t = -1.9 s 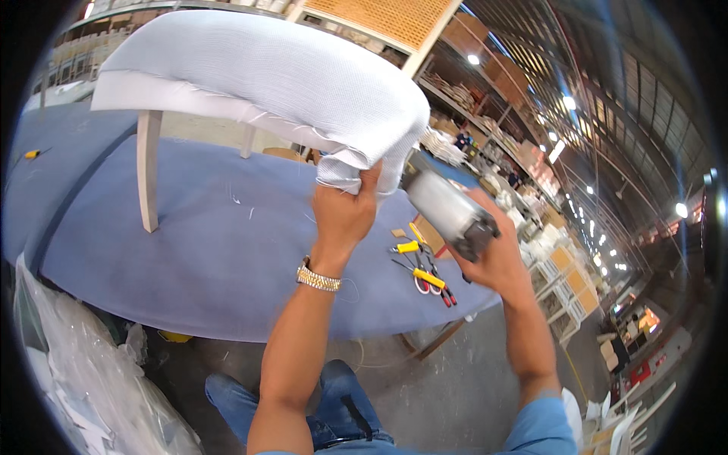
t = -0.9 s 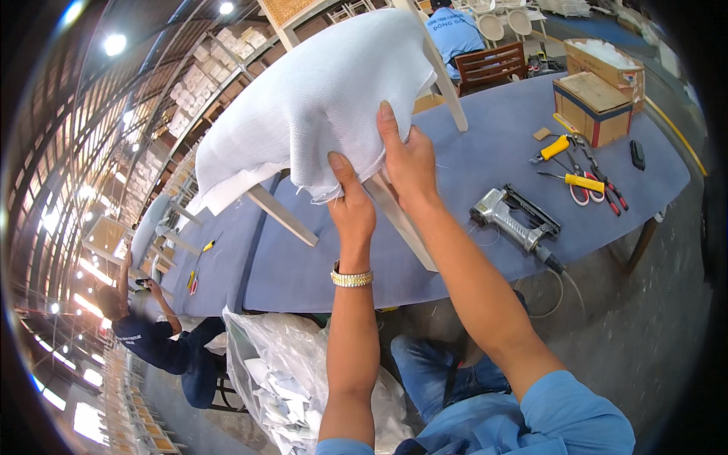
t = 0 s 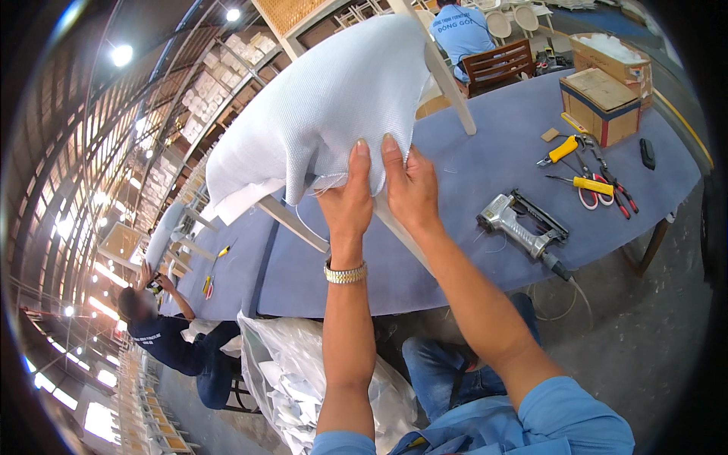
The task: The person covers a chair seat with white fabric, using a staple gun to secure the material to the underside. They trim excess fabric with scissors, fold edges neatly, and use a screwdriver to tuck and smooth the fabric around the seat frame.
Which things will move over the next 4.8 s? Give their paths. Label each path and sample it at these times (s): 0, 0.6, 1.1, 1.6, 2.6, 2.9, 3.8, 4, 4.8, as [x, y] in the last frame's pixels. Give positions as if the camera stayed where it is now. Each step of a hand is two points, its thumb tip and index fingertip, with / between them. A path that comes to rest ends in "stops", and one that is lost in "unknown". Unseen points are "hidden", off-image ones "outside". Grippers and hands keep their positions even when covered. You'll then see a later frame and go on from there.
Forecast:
silver pneumatic staple gun: [521, 227] [512, 218] [504, 176] [415, 150] [527, 209] [527, 221] [426, 137] [426, 142] [419, 151]
white fabric seat cover: [324, 114] [324, 116] [334, 120] [331, 116] [329, 102] [330, 112] [332, 125] [337, 136] [335, 122]
left hand: [362, 145]/[349, 137] [366, 161]/[351, 155] [380, 196]/[369, 190] [376, 202]/[368, 195] [365, 178]/[344, 184] [387, 170]/[360, 180] [386, 200]/[376, 196] [389, 221]/[378, 213] [331, 220]/[347, 211]
right hand: [383, 141]/[381, 160] [509, 229]/[508, 201] [507, 197]/[502, 177] [424, 201]/[406, 148] [520, 230]/[514, 196] [516, 233]/[516, 201] [434, 189]/[403, 136] [431, 193]/[400, 139] [426, 218]/[392, 146]

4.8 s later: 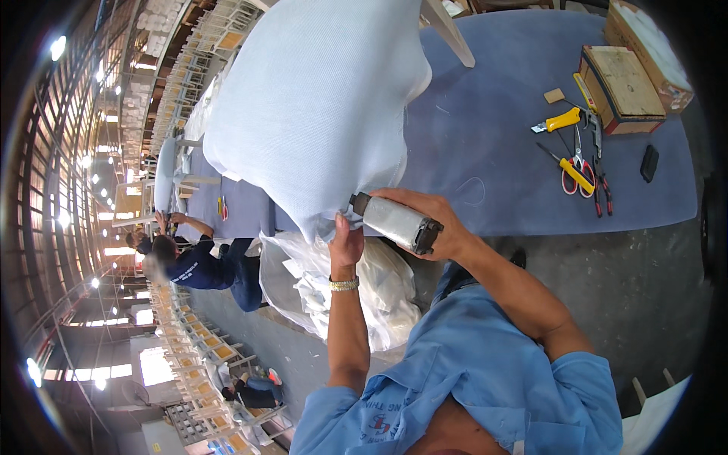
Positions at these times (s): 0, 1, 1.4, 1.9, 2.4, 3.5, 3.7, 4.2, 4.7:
silver pneumatic staple gun: [396, 222] [492, 171] stops
red and white handled scissors: [577, 169] [577, 169] [577, 169] [572, 179] [459, 194] [431, 195] [446, 188] [554, 148] [559, 156]
yellow-handled screwdriver: [573, 173] [567, 166] [533, 160] stops
white fabric seat cover: [318, 108] [328, 97] [317, 73] [320, 73] [324, 99] [321, 112] [324, 108] [337, 86] [345, 71]
left hand: [333, 219]/[343, 192] [366, 188]/[360, 186] [365, 173]/[349, 169] [360, 179]/[353, 178] [377, 184]/[358, 183] [383, 193]/[366, 187] [361, 216]/[355, 195] [367, 145]/[387, 141] [400, 128]/[422, 125]
right hand: [401, 249]/[376, 194] [577, 179]/[583, 168] [553, 173]/[561, 167] [569, 193]/[574, 167] [450, 215]/[433, 179] [420, 211]/[415, 186] [441, 203]/[437, 176] [550, 157]/[557, 136] [419, 75]/[438, 27]

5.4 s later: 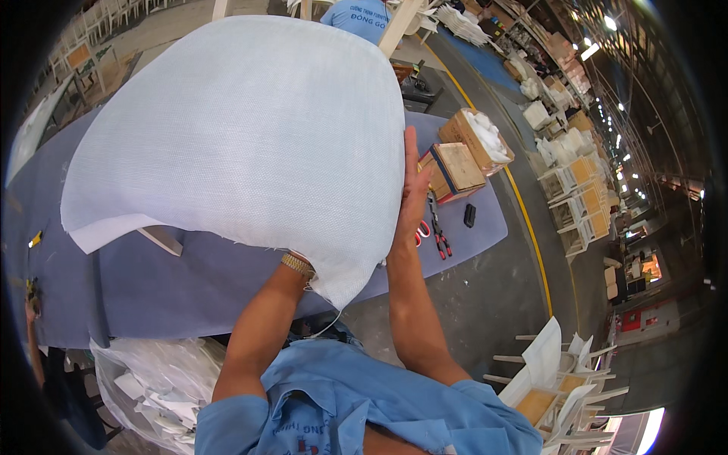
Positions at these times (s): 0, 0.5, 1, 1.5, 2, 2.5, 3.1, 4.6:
silver pneumatic staple gun: [378, 241] [378, 241] [378, 241] [378, 241] [378, 241] [388, 240] [367, 244] [382, 222]
white fabric seat cover: [250, 142] [250, 143] [260, 137] [286, 137] [296, 130] [300, 132] [320, 142] [326, 155]
left hand: [333, 204]/[336, 199] [330, 217]/[331, 208] [323, 221]/[320, 212] [308, 214]/[303, 202] [285, 258]/[268, 237] [291, 262]/[268, 241] [299, 263]/[276, 235] [296, 247]/[277, 236]
right hand: [429, 168]/[406, 130] [481, 118]/[466, 93] [424, 156]/[404, 123] [402, 141]/[393, 112] [372, 256]/[358, 260] [372, 251]/[376, 242] [353, 264]/[342, 240] [380, 246]/[361, 230]

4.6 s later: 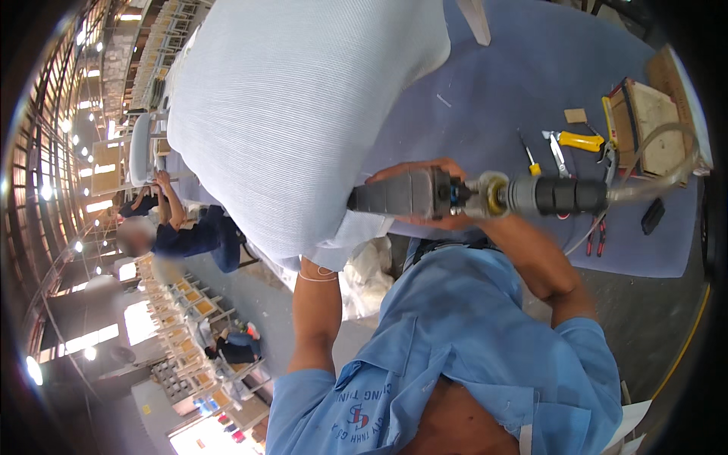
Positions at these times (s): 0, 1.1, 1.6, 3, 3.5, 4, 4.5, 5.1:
silver pneumatic staple gun: [415, 193] [495, 191] stops
yellow utility knife: [578, 141] [578, 141] [568, 137] [373, 231] [366, 211] [372, 197] [578, 141] [590, 182]
white fabric seat cover: [296, 114] [273, 114] [273, 114] [272, 123] [277, 114] [285, 108] [299, 101] [302, 99]
left hand: [332, 187]/[338, 165] [221, 294]/[230, 269] [210, 326]/[215, 291] [353, 208]/[325, 179] [355, 207]/[332, 176] [378, 202]/[337, 178] [386, 211]/[340, 199] [346, 234]/[376, 198]
right hand: [404, 222]/[385, 194] [454, 196]/[455, 191] [576, 152]/[580, 133] [405, 213]/[374, 198] [398, 192]/[373, 181] [406, 166]/[385, 160] [581, 158]/[577, 131] [564, 186]/[567, 167]

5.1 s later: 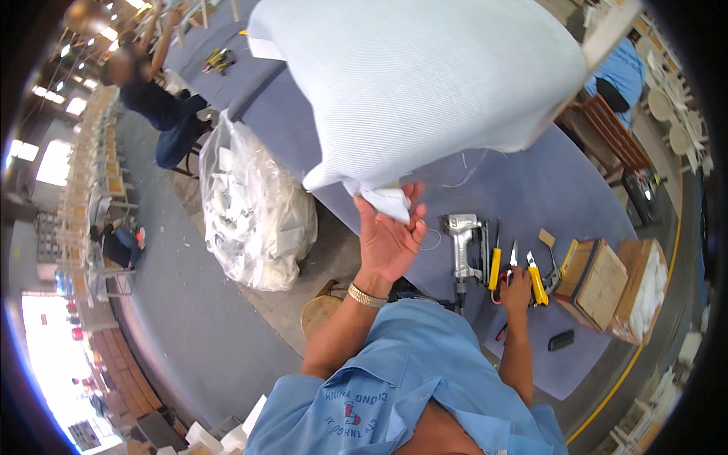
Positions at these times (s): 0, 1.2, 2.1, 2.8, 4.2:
red and white handled scissors: [510, 268] [447, 248] [425, 266] [387, 250] [382, 248]
white fabric seat cover: [415, 80] [408, 70] [411, 76] [406, 69] [410, 66]
white fabric offcut: [389, 201] [353, 212] [342, 212] [336, 213] [334, 233]
left hand: [356, 199]/[401, 189] [352, 194]/[358, 186] [343, 205]/[347, 198] [346, 215]/[346, 206] [334, 238]/[330, 228]
right hand: [505, 281]/[516, 269] [433, 266]/[444, 244] [409, 280]/[415, 257] [363, 258]/[373, 247] [363, 257]/[366, 240]

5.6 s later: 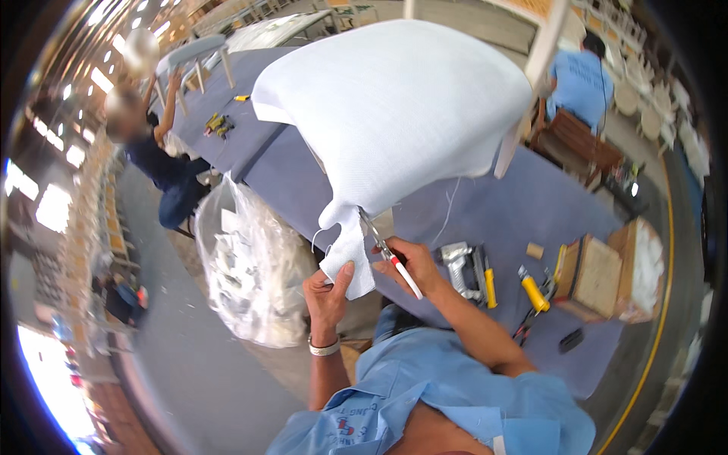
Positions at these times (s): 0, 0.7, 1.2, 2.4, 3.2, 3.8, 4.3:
silver pneumatic staple gun: [463, 268] [463, 268] [463, 268] [463, 268] [463, 268] [464, 262] [375, 291]
red and white handled scissors: [390, 256] [408, 205] [396, 224] [366, 299] [520, 284] [522, 278] [522, 278]
white fabric seat cover: [392, 105] [396, 99] [391, 93] [427, 118] [398, 120] [396, 114] [409, 105]
white fabric offcut: [347, 259] [371, 269] [381, 274] hidden hidden hidden hidden
left hand: [350, 265]/[350, 255] [367, 273]/[375, 262] [397, 288]/[399, 277] [232, 260]/[226, 254] [394, 253]/[393, 232] [376, 214]/[393, 210] [383, 200]/[394, 190]
right hand: [376, 268]/[380, 250] [395, 240]/[436, 192] [399, 265]/[424, 203] [360, 309]/[373, 304] [516, 288]/[533, 278] [457, 276]/[470, 257] [378, 286]/[400, 267]

